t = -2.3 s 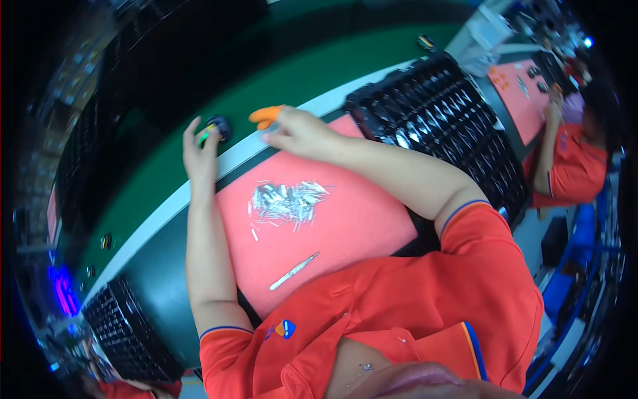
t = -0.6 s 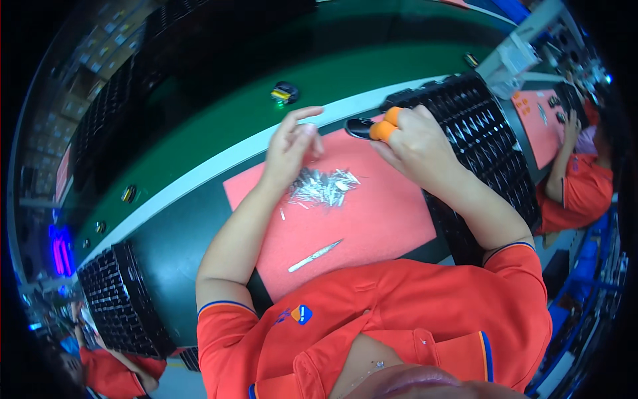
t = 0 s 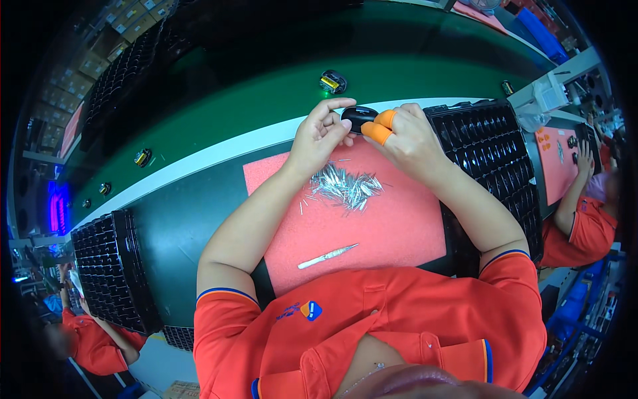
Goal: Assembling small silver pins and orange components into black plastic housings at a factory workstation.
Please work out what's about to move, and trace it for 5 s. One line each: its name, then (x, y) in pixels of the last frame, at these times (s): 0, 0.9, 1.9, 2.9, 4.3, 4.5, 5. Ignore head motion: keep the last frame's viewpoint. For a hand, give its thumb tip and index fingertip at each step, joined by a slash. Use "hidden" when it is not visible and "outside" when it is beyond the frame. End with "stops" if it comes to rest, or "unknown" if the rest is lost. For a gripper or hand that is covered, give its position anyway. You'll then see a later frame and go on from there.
black plastic housing: (358, 119) (359, 123) (363, 98) (357, 107) (317, 86) stops
black insert with yellow battery: (143, 157) (143, 157) (334, 99) (345, 114) (307, 86) stops
black insert with yellow battery: (105, 189) (105, 189) (105, 189) (105, 189) hidden (129, 167) (169, 93)
left hand: (348, 121)/(352, 103) (315, 103)/(319, 86) (328, 98)/(329, 90) (344, 113)/(340, 101) (147, 151)/(134, 144) (140, 158)/(131, 153) (164, 97)/(167, 97)
right hand: (376, 139)/(373, 131) (367, 114)/(358, 105) (373, 106)/(372, 90) (363, 118)/(367, 104) (365, 130)/(358, 108) (358, 127)/(349, 106) (522, 161)/(523, 157)

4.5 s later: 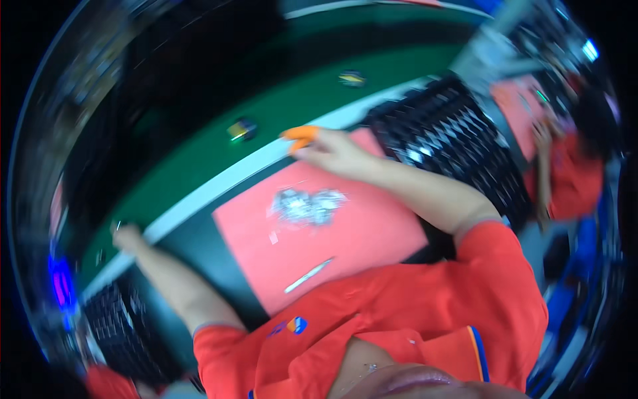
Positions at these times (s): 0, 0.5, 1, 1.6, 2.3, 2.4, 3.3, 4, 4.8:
black plastic housing: hidden hidden hidden (329, 152) (341, 161) (330, 157) (313, 129) stops
black insert with yellow battery: (119, 226) (135, 160) (335, 161) (303, 154) (311, 157) (295, 158) (297, 148) stops
left hand: (127, 214)/(119, 212) (135, 158)/(138, 156) (295, 145)/(302, 134) (317, 159)/(297, 130) (315, 159)/(300, 131) (309, 151)/(299, 128) (306, 142)/(304, 128) stops
right hand: (306, 151)/(295, 133) (489, 137)/(490, 132) (491, 142)/(494, 138) (347, 172)/(341, 162) (334, 143)/(325, 145) (337, 140)/(329, 138) (328, 137)/(328, 118) (327, 142)/(333, 118) (328, 144)/(335, 119)

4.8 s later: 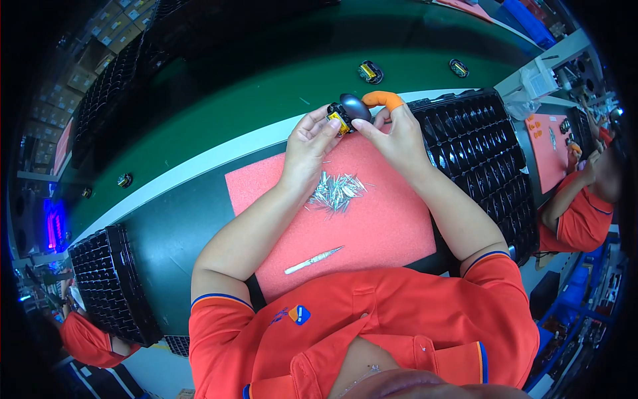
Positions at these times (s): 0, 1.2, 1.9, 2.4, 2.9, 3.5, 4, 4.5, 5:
black plastic housing: (354, 108) (268, 94) (318, 71) stops
black insert with yellow battery: (338, 120) (258, 95) (311, 73) stops
black plastic housing: hidden hidden (511, 147) (435, 100) (355, 117) (345, 122) (339, 117) (340, 102) (339, 102)
black insert with yellow battery: (125, 180) (125, 180) hidden hidden (328, 109) (313, 114) (298, 112) (318, 110) (327, 114)
left hand: (336, 118)/(334, 107) (233, 96)/(220, 85) (144, 163)/(140, 150) (154, 131)/(155, 133) (295, 102)/(305, 98) (331, 125)/(318, 92) (315, 114)/(311, 93) (319, 110)/(315, 97) (326, 114)/(325, 103)
right hand: (359, 124)/(371, 101) (479, 130)/(479, 123) (509, 157)/(522, 155) (417, 109)/(410, 90) (331, 136)/(333, 101) (340, 138)/(339, 102) (354, 107)/(343, 107) (352, 113)/(354, 88) (349, 113)/(353, 89)

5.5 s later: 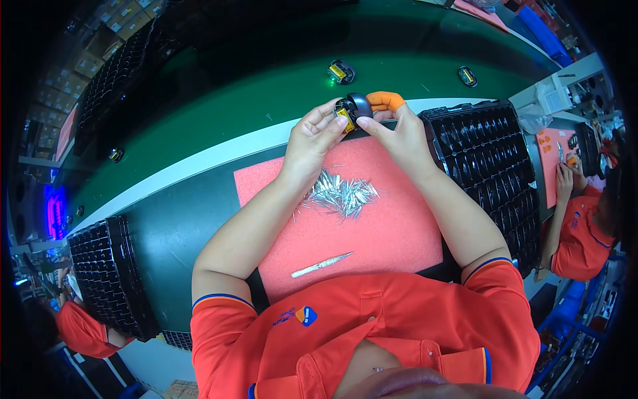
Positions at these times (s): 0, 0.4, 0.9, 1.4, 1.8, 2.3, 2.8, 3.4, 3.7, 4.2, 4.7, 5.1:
black plastic housing: (359, 107) (341, 109) (269, 97) (325, 85) stops
black insert with yellow battery: (345, 118) (338, 109) (287, 92) (367, 73) stops
black plastic housing: hidden hidden hidden hidden hidden (524, 168) (375, 125) (360, 122) (364, 105) (364, 103) (365, 107) (358, 112)
black insert with yellow battery: (116, 155) (116, 155) (116, 155) (126, 141) (131, 135) (363, 108) (344, 124) (326, 116) (338, 112) (355, 117) stops
left hand: (344, 117)/(341, 102) (332, 107)/(324, 89) (269, 89)/(257, 76) (130, 140)/(121, 140) (136, 128)/(125, 133) (297, 90)/(304, 86) (351, 124)/(338, 94) (338, 118)/(328, 92) (326, 107)/(320, 90) (344, 116)/(342, 101) (344, 116)/(342, 100) (341, 114)/(338, 97)
right hand: (363, 122)/(372, 101) (363, 115)/(362, 98) (364, 119)/(362, 97) (472, 111)/(464, 92) (522, 179)/(525, 174) (519, 171)/(529, 164) (370, 142)/(378, 104) (369, 112)/(357, 109) (371, 114)/(369, 96) (368, 116)/(371, 97) (361, 121)/(377, 107) (365, 114)/(363, 106)

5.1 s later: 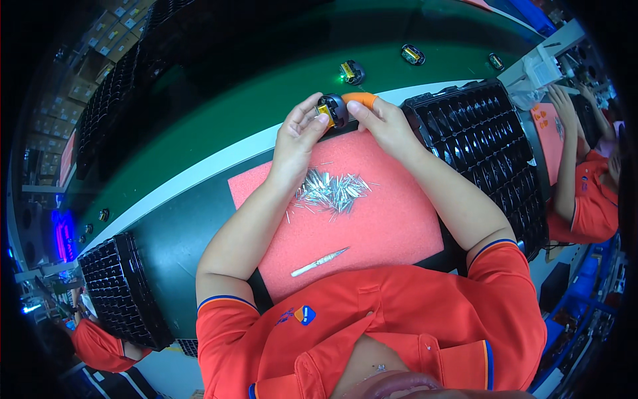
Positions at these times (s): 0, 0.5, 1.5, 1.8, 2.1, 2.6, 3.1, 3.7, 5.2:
black plastic housing: (337, 109) (296, 93) (316, 81) stops
black insert with yellow battery: (326, 113) (286, 93) (306, 83) stops
black plastic housing: hidden hidden hidden hidden hidden (521, 148) (305, 109) (303, 107) (328, 91)
black insert with yellow battery: (104, 214) (104, 214) (104, 214) (104, 214) (104, 214) (104, 214) (104, 214) (104, 214) (281, 95)
left hand: (325, 113)/(321, 96) (264, 94)/(251, 82) (251, 95)/(245, 81) (254, 97)/(248, 82) (258, 97)/(252, 81) (282, 95)/(278, 82) (314, 108)/(318, 94) (305, 106)/(302, 88) (275, 95)/(284, 85)
right hand: (349, 109)/(348, 102) (338, 115)/(337, 98) (504, 164)/(512, 160) (501, 167)/(508, 164) (505, 165)/(511, 164) (515, 153)/(521, 148) (343, 119)/(341, 109) (338, 103)/(335, 83) (341, 97)/(341, 82)

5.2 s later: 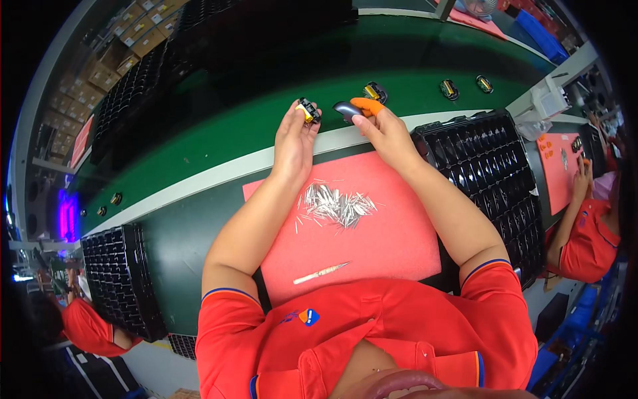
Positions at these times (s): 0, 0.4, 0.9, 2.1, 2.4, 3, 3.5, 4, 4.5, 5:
black plastic housing: (348, 111) (347, 106) (349, 109) (332, 110) (343, 104) stops
black insert with yellow battery: (309, 111) (332, 115) (335, 118) (324, 112) (334, 104) stops
black plastic housing: hidden hidden hidden hidden hidden (517, 196) (405, 133) (356, 133) (368, 130) (352, 120)
black insert with yellow battery: (117, 199) (117, 199) (117, 199) (117, 199) (117, 199) (117, 199) (117, 199) (117, 199) (117, 199) (153, 167)
left hand: (297, 108)/(306, 100) (331, 115)/(332, 105) (333, 117)/(334, 106) (297, 105)/(285, 89) (294, 101)/(286, 88) (294, 101)/(287, 85) (337, 124)/(342, 111) (342, 134)/(348, 115) (273, 106)/(272, 86) (153, 162)/(148, 155)
right hand: (358, 117)/(359, 102) (357, 119)/(362, 99) (354, 122)/(365, 108) (359, 129)/(362, 120) (483, 146)/(486, 126) (505, 197)/(512, 190) (405, 148)/(416, 118) (359, 142)/(362, 113) (379, 118)/(370, 122) (362, 112)/(353, 113)

